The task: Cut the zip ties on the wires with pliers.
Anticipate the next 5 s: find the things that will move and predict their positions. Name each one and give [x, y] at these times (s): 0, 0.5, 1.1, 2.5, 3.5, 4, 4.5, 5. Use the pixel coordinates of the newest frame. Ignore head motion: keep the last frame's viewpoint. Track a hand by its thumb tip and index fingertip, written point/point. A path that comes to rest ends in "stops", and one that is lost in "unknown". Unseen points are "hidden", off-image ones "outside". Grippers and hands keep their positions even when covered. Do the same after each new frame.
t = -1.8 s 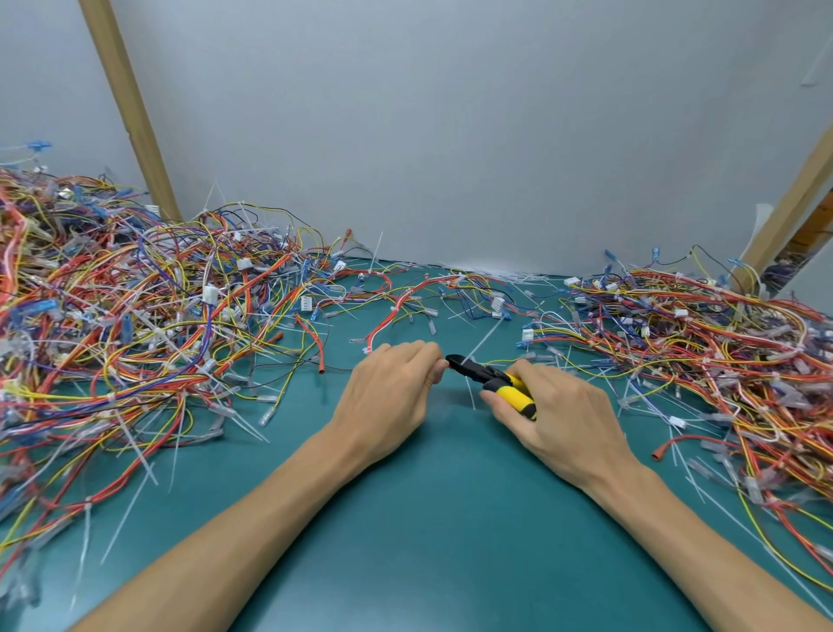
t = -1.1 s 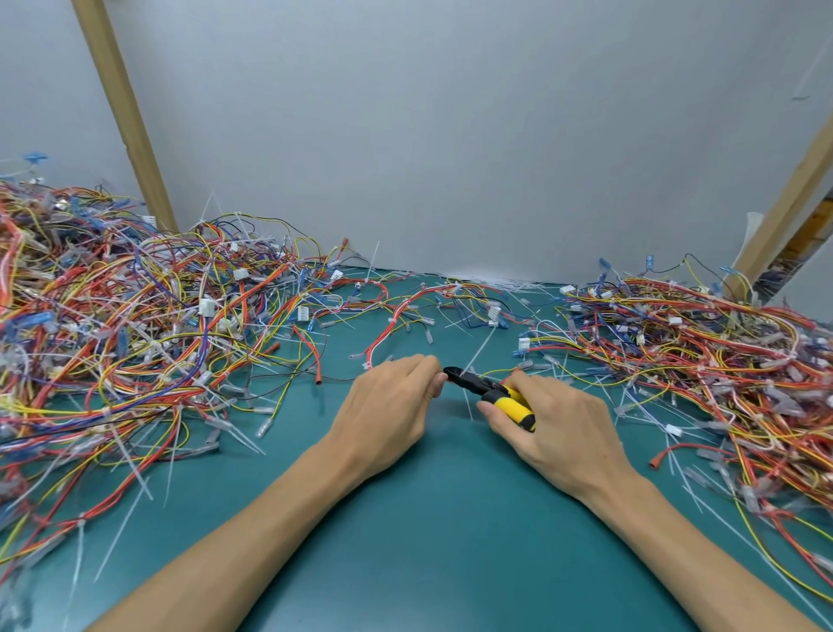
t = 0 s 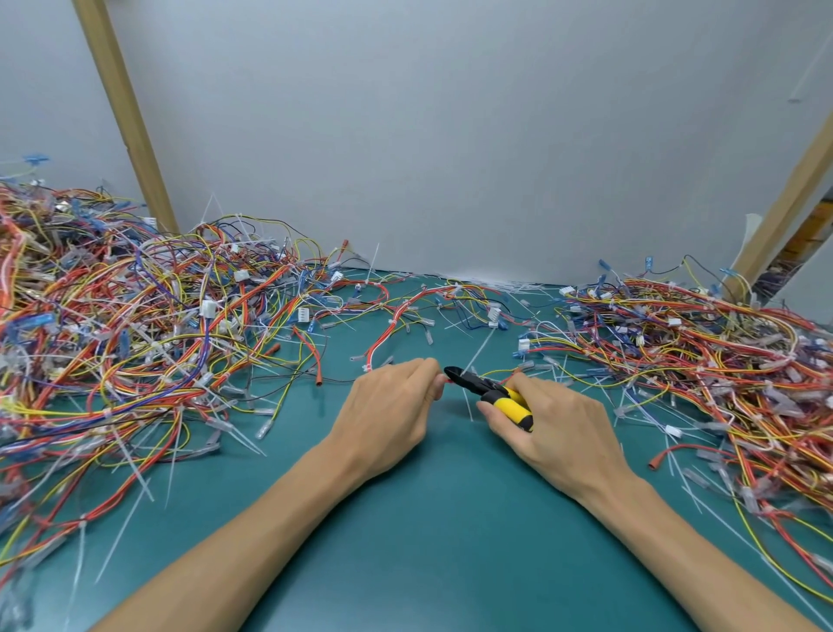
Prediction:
yellow and black cutting pliers: [500, 397] [499, 393] [502, 396] [511, 385] [511, 387] [512, 385] [514, 388] [516, 393]
multicolored zip-tied wire harness: [377, 343] [376, 344] [384, 343] [390, 340] [405, 361] stops
left hand: [439, 375]/[431, 393] [437, 373]/[431, 395] [441, 375]/[435, 398] [453, 371]/[447, 376] [467, 389]/[484, 404] stops
right hand: [485, 406]/[513, 406] [481, 404]/[500, 387] [486, 404]/[511, 401] [495, 396]/[519, 381] [496, 397]/[513, 373] [498, 395]/[515, 368] [496, 400]/[517, 382] [497, 402]/[526, 400]

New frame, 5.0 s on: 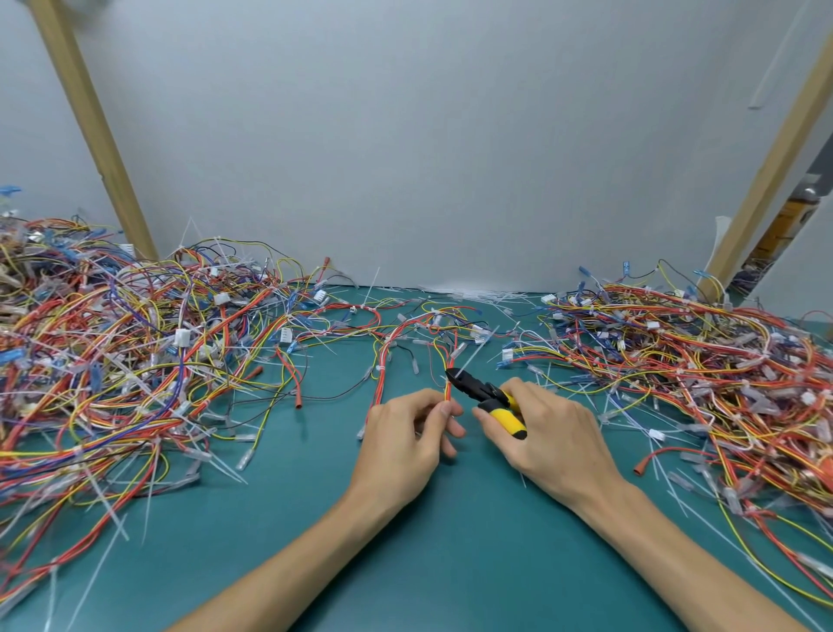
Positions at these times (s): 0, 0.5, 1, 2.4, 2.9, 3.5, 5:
yellow and black cutting pliers: [496, 405] [543, 362] [585, 368] [598, 368] [599, 358] [588, 355] [494, 382]
multicolored zip-tied wire harness: [380, 382] [379, 384] [397, 391] [438, 329] [396, 471] [422, 482] [400, 499]
left hand: [443, 403]/[459, 418] [455, 402]/[470, 417] [486, 422]/[470, 448] [438, 163]/[474, 166] [398, 372]/[389, 338] [444, 391]/[444, 391] [424, 361]/[426, 372]
right hand: [477, 416]/[506, 412] [521, 363]/[536, 375] [603, 348]/[565, 355] [612, 354]/[579, 357] [612, 348]/[577, 355] [558, 374]/[557, 344] [505, 414]/[519, 383]

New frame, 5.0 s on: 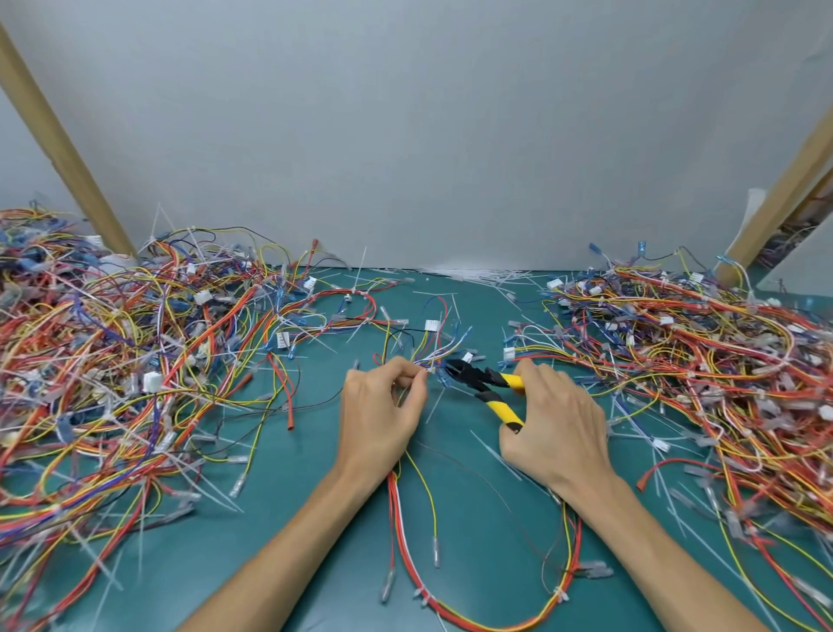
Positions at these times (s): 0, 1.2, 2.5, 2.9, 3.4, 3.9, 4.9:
yellow and black cutting pliers: [496, 388] [496, 390] [492, 400] [493, 395] [460, 385] [450, 400] [476, 390]
right hand: [507, 423]/[522, 391] [508, 423]/[523, 389] [509, 429]/[523, 412] [502, 417]/[518, 402] [458, 393]/[472, 365] [428, 399]/[467, 389] [459, 386]/[489, 383]

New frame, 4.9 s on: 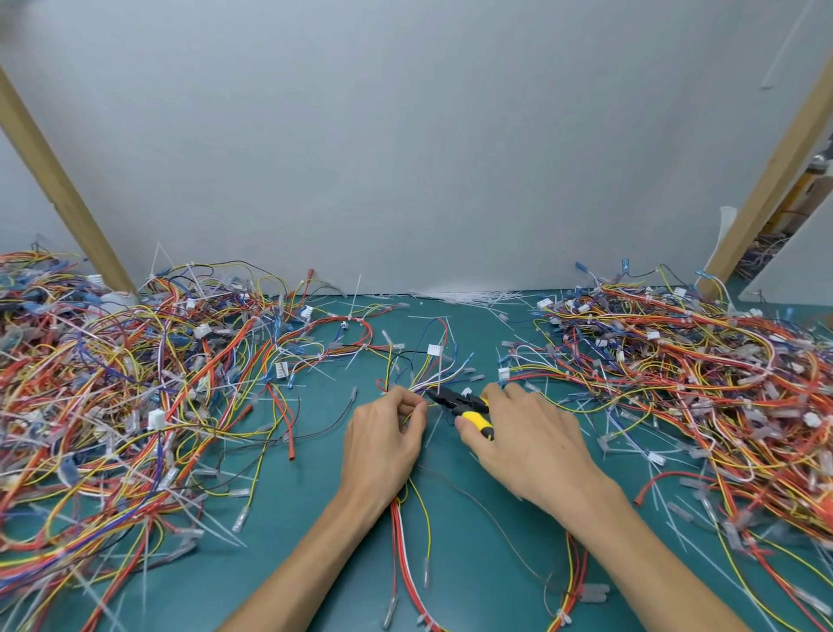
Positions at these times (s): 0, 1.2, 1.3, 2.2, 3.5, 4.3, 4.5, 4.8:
yellow and black cutting pliers: [472, 413] [475, 414] [474, 415] [474, 415] [474, 421] [484, 425] [504, 407] [551, 382]
multicolored zip-tied wire harness: [400, 545] [399, 546] [399, 547] [391, 537] [390, 539] [389, 544] [390, 536] [387, 522]
left hand: [423, 402]/[424, 412] [423, 400]/[424, 409] [421, 399]/[422, 409] [415, 380]/[411, 373] [383, 391]/[381, 368] [356, 406]/[366, 371] [367, 399]/[371, 374] [381, 398]/[380, 397]
right hand: [456, 410]/[485, 405] [455, 411]/[492, 410] [452, 413]/[490, 413] [463, 391]/[474, 439] [464, 391]/[465, 445] [471, 385]/[470, 437] [494, 371]/[487, 418] [533, 359]/[519, 389]

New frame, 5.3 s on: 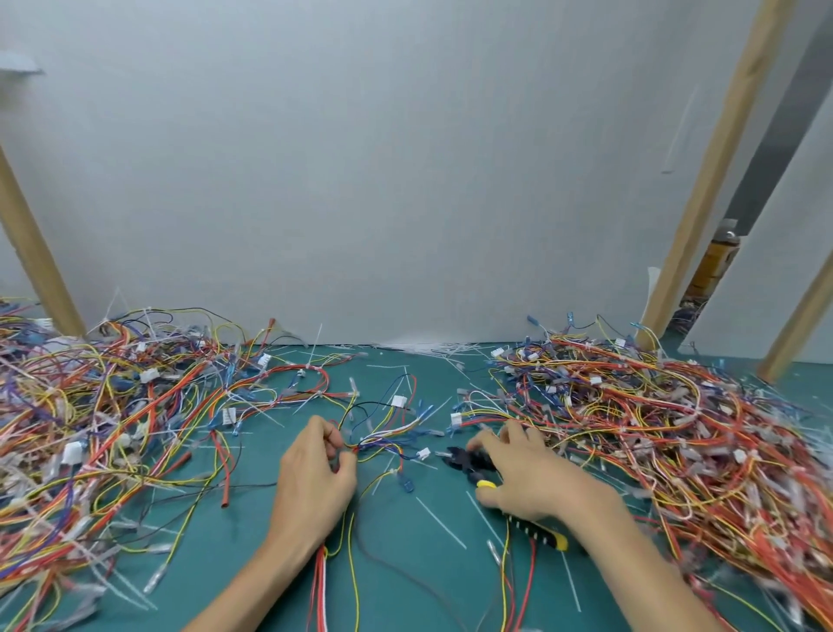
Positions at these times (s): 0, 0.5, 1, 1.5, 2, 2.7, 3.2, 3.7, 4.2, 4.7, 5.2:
multicolored zip-tied wire harness: [320, 580] [323, 555] [318, 404] [366, 395] [397, 414] [393, 420] [391, 420] [367, 414] [391, 409] [401, 417] [392, 411]
left hand: [342, 453]/[341, 448] [323, 463]/[314, 449] [340, 254]/[345, 241] [392, 333]/[408, 295] [387, 288]/[392, 291] [399, 288]/[413, 290] [398, 285]/[411, 290] [375, 272]/[380, 271] [365, 267]/[376, 275] [353, 266]/[383, 288] [365, 434]/[387, 410]
right hand: [473, 490]/[468, 447] [463, 424]/[447, 421] [387, 237]/[371, 256] [406, 305]/[393, 276] [408, 319]/[392, 279] [407, 316]/[392, 279] [409, 313]/[397, 283] [395, 339]/[389, 280] [387, 338]/[376, 279] [400, 315]/[398, 271] [440, 311]/[462, 269]

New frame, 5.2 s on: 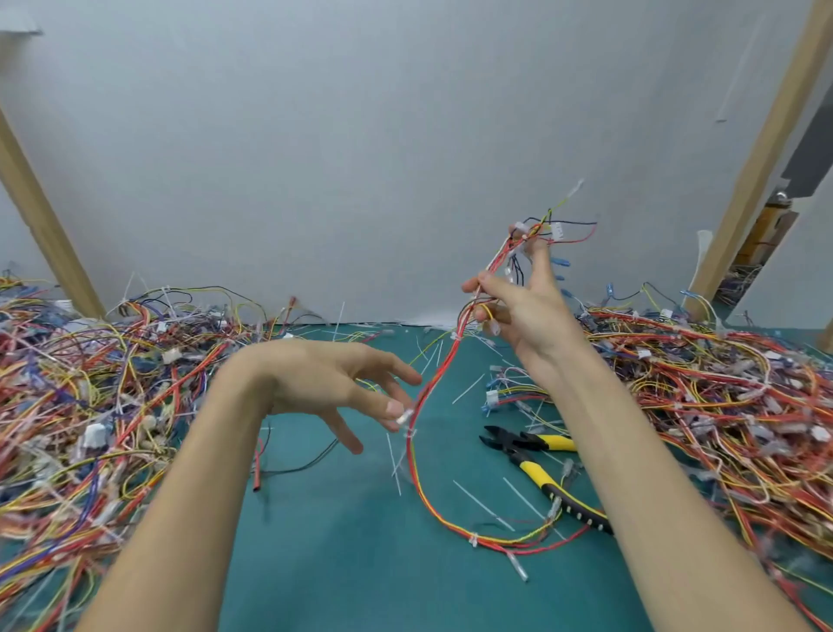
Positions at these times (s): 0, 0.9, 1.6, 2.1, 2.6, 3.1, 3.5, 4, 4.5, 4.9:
multicolored zip-tied wire harness: [429, 388] [420, 299] [424, 297] [424, 281] [455, 314] [452, 302] [443, 311] [525, 413] [554, 367] [689, 278]
left hand: [402, 412]/[424, 386] [373, 326]/[386, 339] [382, 318]/[390, 333] [382, 299]/[391, 317] [416, 318]/[421, 342] [411, 302]/[417, 329] [409, 296]/[417, 325] [448, 444]/[454, 446] [508, 471]/[521, 478] [703, 358]/[679, 357]
right hand: [480, 278]/[503, 229] [506, 283]/[512, 259] [505, 284]/[506, 274] [503, 259]/[481, 251] [503, 270]/[476, 254] [502, 268]/[476, 249] [506, 265]/[478, 247] [537, 256]/[527, 231] [648, 202]/[611, 175] [692, 106]/[636, 65]

